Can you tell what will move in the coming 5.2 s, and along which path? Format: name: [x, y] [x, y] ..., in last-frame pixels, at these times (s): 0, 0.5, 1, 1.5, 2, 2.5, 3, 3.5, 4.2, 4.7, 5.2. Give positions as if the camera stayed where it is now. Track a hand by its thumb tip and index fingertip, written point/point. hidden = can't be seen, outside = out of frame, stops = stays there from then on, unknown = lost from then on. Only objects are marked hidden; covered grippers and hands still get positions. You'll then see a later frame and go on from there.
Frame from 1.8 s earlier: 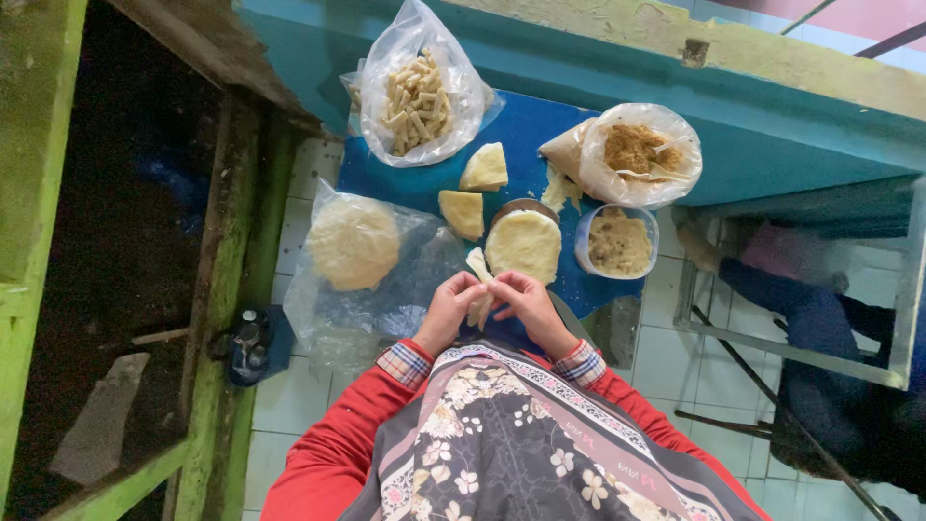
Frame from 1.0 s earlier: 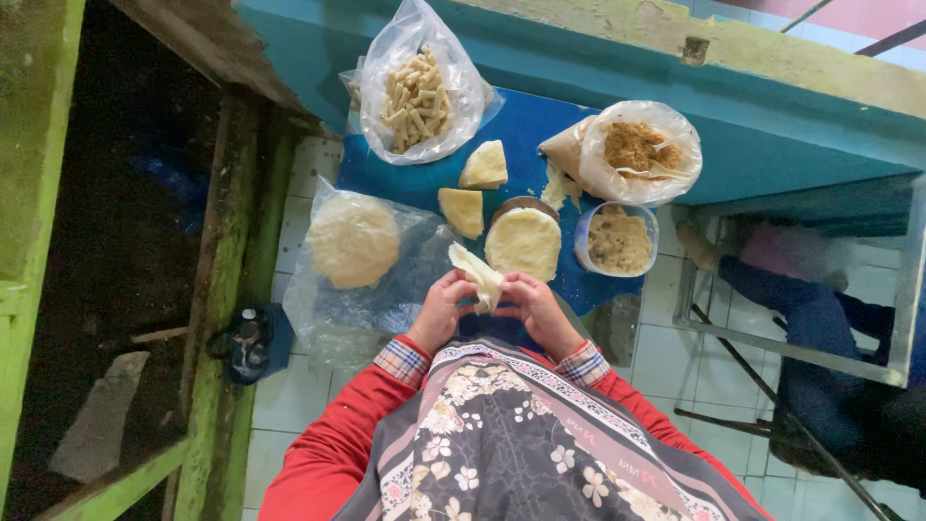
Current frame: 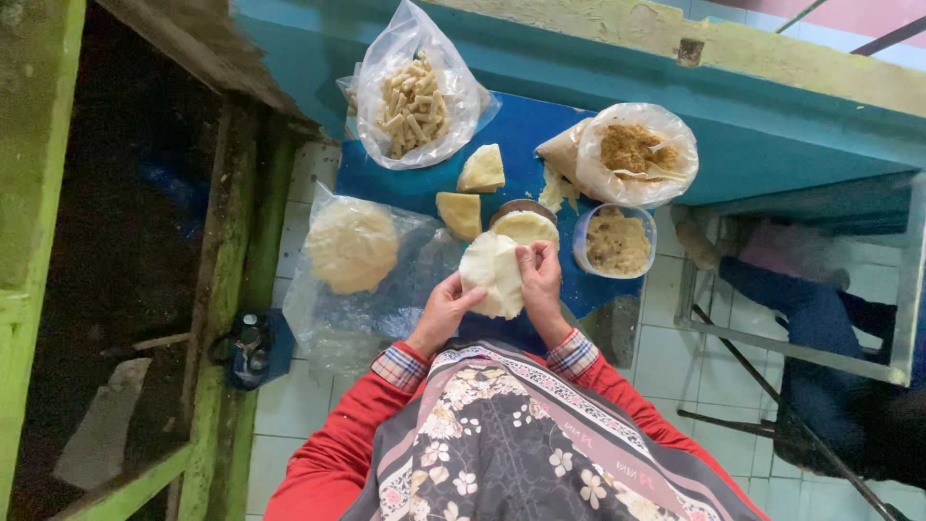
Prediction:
thin round pastry wrapper: [493, 274] [488, 268] [498, 275] [516, 261] [538, 245] [526, 245] [527, 247] [515, 250] [514, 252] [523, 239] [523, 239]
thin round pastry wrapper: hidden hidden [457, 264] [438, 285] [390, 292] [409, 295] [414, 291] [425, 293] [438, 294] [465, 272] [478, 284]
left hand: [482, 291]/[488, 274] [482, 289]/[481, 279] [455, 283]/[461, 263] [417, 290]/[434, 270] [392, 288]/[405, 279] [402, 292]/[415, 279] [409, 290]/[420, 275] [420, 292]/[431, 280] [438, 292]/[447, 284] [464, 275]/[473, 269] [469, 285]/[474, 277]
right hand: [518, 241]/[521, 244] [501, 272]/[493, 271] [525, 249]/[524, 252] [549, 236]/[544, 242] [572, 223]/[568, 224] [550, 238]/[545, 237] [549, 252]/[551, 248] [515, 219]/[502, 206] [508, 229]/[511, 224] [473, 298]/[478, 273] [499, 277]/[492, 277]

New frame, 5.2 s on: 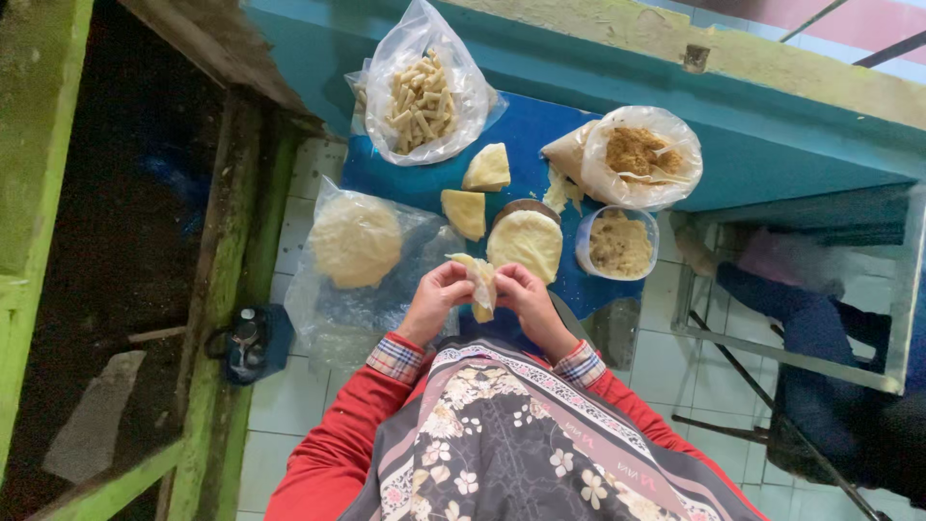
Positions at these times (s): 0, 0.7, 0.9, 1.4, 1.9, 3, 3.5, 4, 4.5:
thin round pastry wrapper: [479, 284] [492, 285] [500, 278] [499, 268] [512, 265] [527, 259] [527, 253] [523, 251] [528, 244]
thin round pastry wrapper: hidden hidden [474, 270] [458, 266] [443, 272] [415, 283] [415, 283] [423, 279] [470, 274]
left hand: [470, 284]/[475, 276] [461, 268]/[476, 272] [463, 262]/[471, 269] [430, 251]/[437, 261] [398, 245]/[408, 255] [514, 257]/[509, 250] [509, 226]/[507, 224] [418, 278]/[420, 267] [469, 270]/[463, 259]
right hand: [500, 277]/[493, 277] [502, 261]/[500, 264] [519, 253]/[513, 255] [534, 242]/[526, 243] [552, 238]/[544, 240] [555, 245]/[556, 244] [548, 225]/[549, 222] [549, 250]/[547, 240] [486, 282]/[482, 264]

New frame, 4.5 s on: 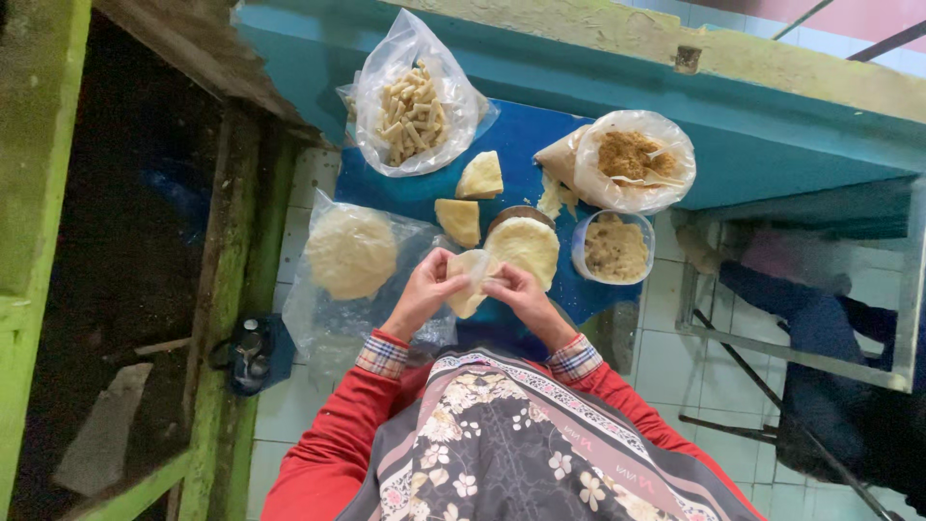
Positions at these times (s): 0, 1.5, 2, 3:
thin round pastry wrapper: [467, 281] [519, 253] stops
kitchen knife: hidden hidden [573, 337] [527, 264]
left hand: [467, 277]/[461, 266] [487, 278]/[493, 268] [522, 299]/[532, 261] [506, 224]/[520, 214]
right hand: [484, 288]/[480, 270] [533, 302]/[519, 289] [568, 357]/[587, 337] [518, 285]/[533, 285]

